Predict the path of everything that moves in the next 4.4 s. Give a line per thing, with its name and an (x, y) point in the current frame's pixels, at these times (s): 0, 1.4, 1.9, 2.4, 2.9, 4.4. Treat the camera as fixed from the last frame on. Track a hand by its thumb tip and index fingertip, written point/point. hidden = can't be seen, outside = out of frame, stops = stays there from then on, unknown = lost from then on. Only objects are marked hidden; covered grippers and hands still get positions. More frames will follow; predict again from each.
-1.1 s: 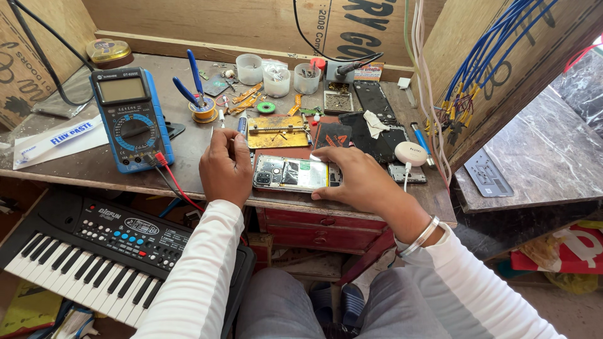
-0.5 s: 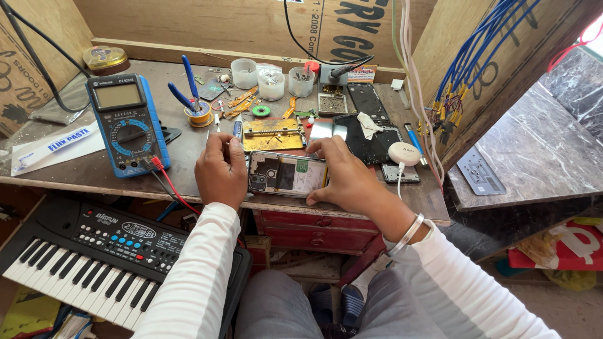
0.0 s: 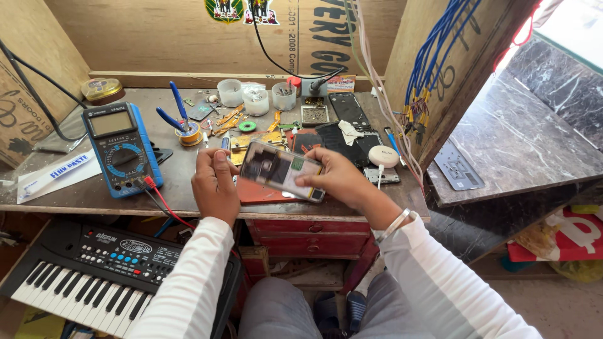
smartphone with back cover removed: (284, 171) (275, 140) stops
left hand: (219, 152)/(226, 156) (273, 141)/(265, 130) (279, 145)/(267, 132) stops
right hand: (296, 183)/(298, 166) (306, 158)/(294, 150) (306, 154)/(301, 161) (305, 156)/(298, 158) (306, 154)/(300, 161) (303, 155)/(308, 161)

